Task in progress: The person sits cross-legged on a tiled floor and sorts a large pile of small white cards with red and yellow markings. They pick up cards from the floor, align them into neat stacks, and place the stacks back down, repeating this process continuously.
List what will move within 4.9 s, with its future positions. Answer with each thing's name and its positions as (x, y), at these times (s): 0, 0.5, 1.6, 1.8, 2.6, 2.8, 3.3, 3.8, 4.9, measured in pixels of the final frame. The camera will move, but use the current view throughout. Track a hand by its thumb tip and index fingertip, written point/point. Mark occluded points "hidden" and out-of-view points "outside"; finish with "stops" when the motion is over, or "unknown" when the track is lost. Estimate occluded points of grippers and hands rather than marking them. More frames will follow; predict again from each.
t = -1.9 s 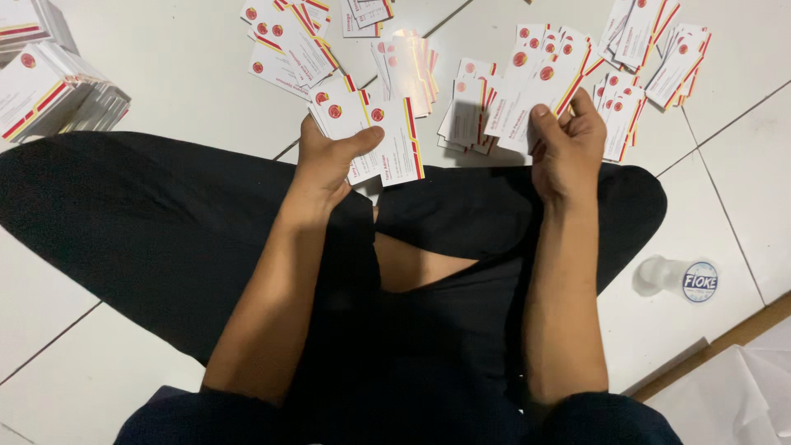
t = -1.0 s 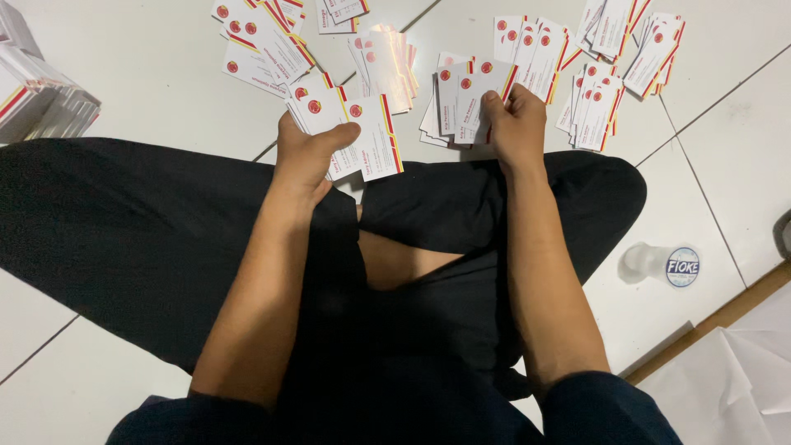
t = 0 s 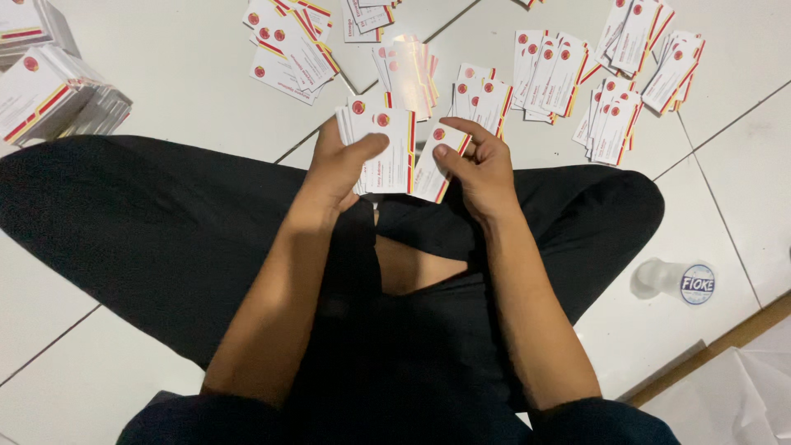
handheld stack of white business cards: (377, 146) (372, 139) (365, 138) (332, 135) (366, 139) (361, 135) (368, 136) (372, 133) (375, 139)
small batch of white business cards: (438, 162) (421, 169) (423, 161) (425, 143) (415, 140) (405, 144) (651, 105) (610, 109) (611, 129)
left hand: (392, 135)/(388, 115) (400, 133)/(383, 110) (407, 132)/(382, 111) (351, 100)/(340, 100) (398, 135)/(390, 118) (399, 140)/(388, 116) (390, 129)/(390, 131) (405, 127)/(391, 112) (401, 138)/(393, 119)
right hand: (431, 148)/(440, 124) (411, 154)/(417, 141) (397, 161)/(406, 140) (416, 149)/(418, 137) (412, 150)/(412, 123) (398, 154)/(395, 133) (661, 116)/(654, 106) (595, 106)/(613, 94) (426, 140)/(426, 130)

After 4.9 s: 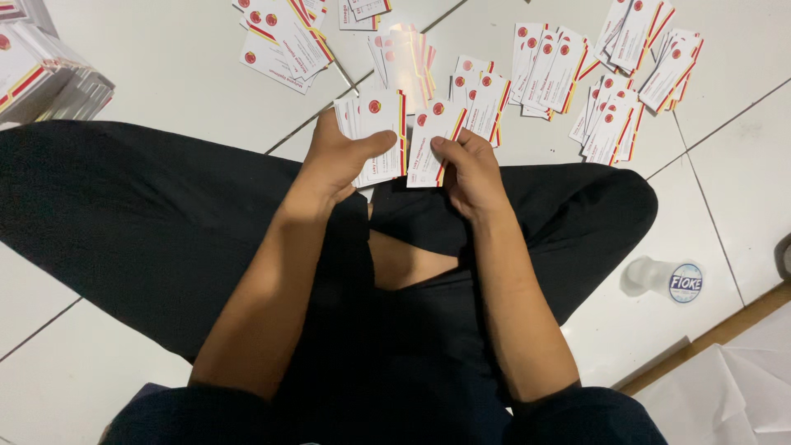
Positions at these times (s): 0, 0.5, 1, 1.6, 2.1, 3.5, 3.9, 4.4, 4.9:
handheld stack of white business cards: (373, 133) (370, 133) (365, 132) (296, 113) (379, 136) (380, 169) (378, 179) (378, 151) (371, 141)
small batch of white business cards: (434, 143) (430, 143) (417, 154) (355, 164) (419, 150) (409, 166) (411, 152) (402, 155) (391, 143)
left hand: (399, 134)/(392, 113) (390, 114)/(388, 106) (407, 135)/(389, 113) (307, 76)/(312, 87) (422, 154)/(411, 125) (417, 186)/(409, 168) (420, 206)/(406, 188) (414, 137)/(405, 146) (414, 112)/(411, 121)
right hand: (425, 136)/(425, 126) (415, 145)/(424, 119) (399, 160)/(408, 138) (386, 163)/(375, 152) (414, 174)/(401, 124) (380, 214)/(415, 166) (394, 207)/(420, 164) (388, 206)/(412, 165) (382, 187)/(407, 146)

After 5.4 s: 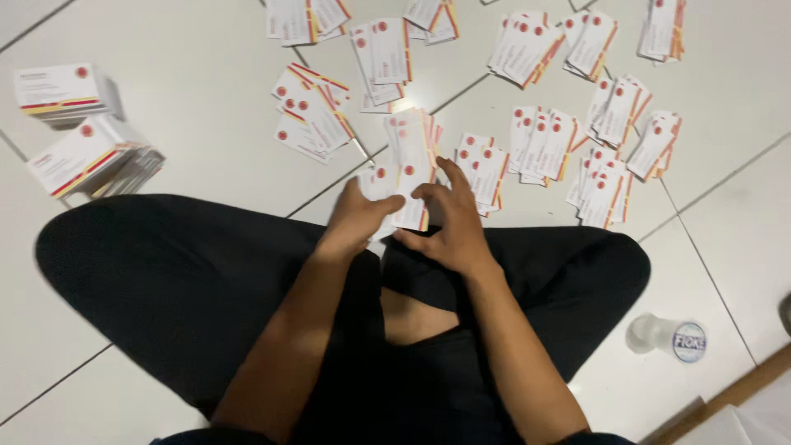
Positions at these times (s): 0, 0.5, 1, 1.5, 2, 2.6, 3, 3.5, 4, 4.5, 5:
handheld stack of white business cards: (377, 192) (385, 191) (389, 196) (387, 198) (389, 197) (386, 205) (402, 204) (393, 211) (384, 205) (388, 208) (388, 201)
small batch of white business cards: (413, 188) (407, 180) (429, 171) (640, 147) (668, 139) (641, 125) (622, 115) stops
left hand: (416, 197)/(397, 178) (419, 188)/(407, 173) (404, 190)/(407, 185) (398, 197)/(402, 182) (400, 195)/(403, 182) (396, 199)/(401, 188) (432, 195)/(421, 186) (426, 215)/(418, 195) (413, 202)/(408, 184) (419, 212)/(413, 182) (405, 210)/(406, 192)
right hand: (398, 232)/(419, 194) (429, 209)/(425, 198) (464, 199)/(468, 191) (645, 180)/(657, 171) (664, 168)/(677, 162) unknown

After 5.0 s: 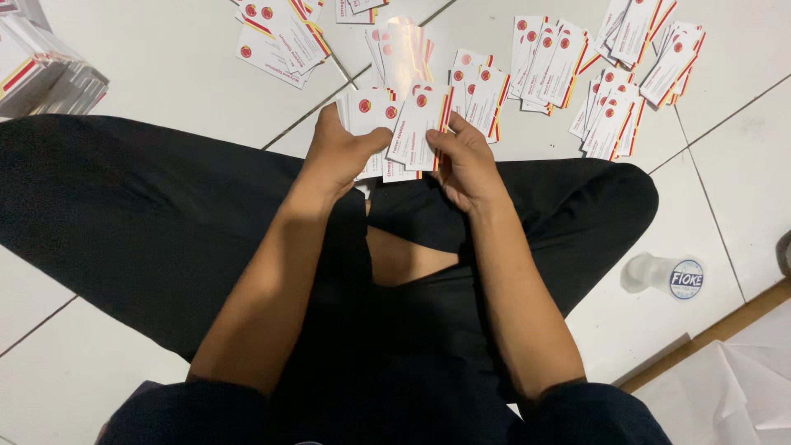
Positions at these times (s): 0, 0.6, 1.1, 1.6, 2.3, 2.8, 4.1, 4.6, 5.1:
handheld stack of white business cards: (368, 126) (384, 136) (392, 146) (481, 91) (560, 33) (563, 47) (533, 79) (458, 109) (394, 135)
small batch of white business cards: (420, 126) (682, 74) (694, 72) (608, 78) (610, 76) (615, 66) (722, 54) (682, 65) (682, 65)
left hand: (388, 136)/(388, 115) (399, 137)/(391, 114) (396, 151)/(411, 121) (512, 98)/(501, 70) (588, 48)/(590, 36) (591, 71)/(586, 21) (553, 73)/(557, 72) (494, 107)/(471, 82) (416, 142)/(413, 119)
right hand: (426, 132)/(424, 111) (679, 81)/(681, 68) (690, 78)/(701, 62) (629, 81)/(630, 55) (618, 75)/(620, 49) (628, 71)/(632, 53) (717, 71)/(730, 60) (589, 93)/(605, 64) (427, 136)/(436, 127)

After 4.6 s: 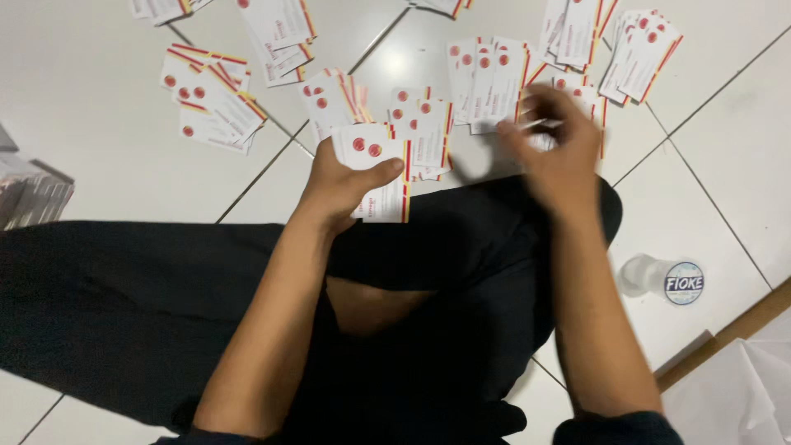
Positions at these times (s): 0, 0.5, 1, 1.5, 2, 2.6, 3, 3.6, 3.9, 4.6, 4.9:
handheld stack of white business cards: (374, 167) (316, 203) (329, 198) (326, 184) (312, 183) (258, 176) (190, 212) (297, 215) (305, 225) (234, 176) (228, 174)
small batch of white business cards: hidden (378, 189) (391, 175) (404, 167) (396, 161) (361, 178) (324, 193) (341, 209) (334, 236) (296, 65) (280, 30)
left hand: (407, 162)/(388, 135) (335, 209)/(333, 183) (334, 201)/(336, 174) (344, 197)/(329, 163) (330, 186)/(318, 158) (269, 172)/(269, 162) (192, 198)/(192, 168) (308, 222)/(312, 189) (314, 234)/(323, 195) (207, 166)/(235, 135) (216, 163)/(225, 132)
right hand: (514, 124)/(528, 90) (340, 206)/(351, 192) (353, 191)/(366, 183) (373, 177)/(379, 170) (374, 175)/(389, 151) (359, 198)/(356, 175) (339, 210)/(328, 193) (335, 241)/(346, 192) (325, 283)/(319, 227) (290, 125)/(284, 59) (273, 84)/(253, 5)

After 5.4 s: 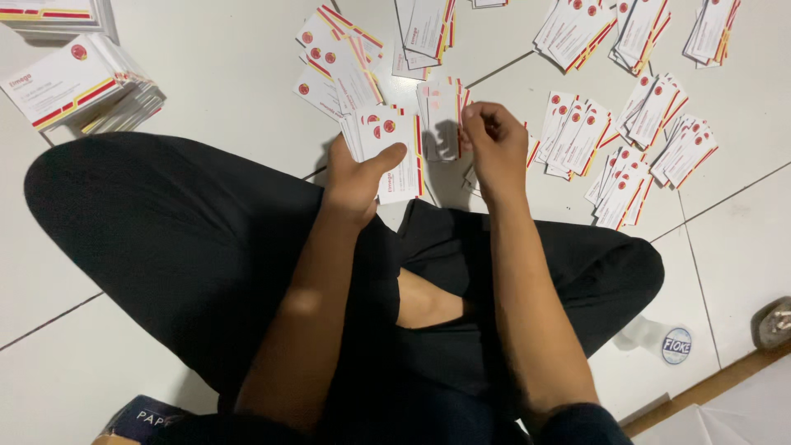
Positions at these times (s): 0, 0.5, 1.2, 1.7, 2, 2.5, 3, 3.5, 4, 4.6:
handheld stack of white business cards: (387, 151) (363, 127) (372, 128) (385, 129) (400, 160) (406, 171) (405, 165) (373, 155) (390, 148) (415, 192)
small batch of white business cards: hidden hidden hidden (435, 163) (460, 175) (460, 193) (450, 202) (407, 188) (444, 184) (437, 208)
left hand: (403, 146)/(394, 117) (384, 122)/(363, 102) (397, 111)/(370, 106) (422, 143)/(409, 118) (419, 142)/(405, 134) (433, 151)/(422, 143) (447, 169)/(424, 146) (352, 115)/(384, 112) (427, 161)/(411, 145) (441, 203)/(438, 191)
right hand: (465, 106)/(460, 115) (409, 74)/(412, 74) (411, 98)/(435, 65) (433, 162)/(444, 144) (456, 175)/(469, 160) (441, 189)/(451, 173) (429, 200)/(440, 180) (417, 198)/(414, 184) (442, 198)/(446, 166) (423, 245)/(443, 195)

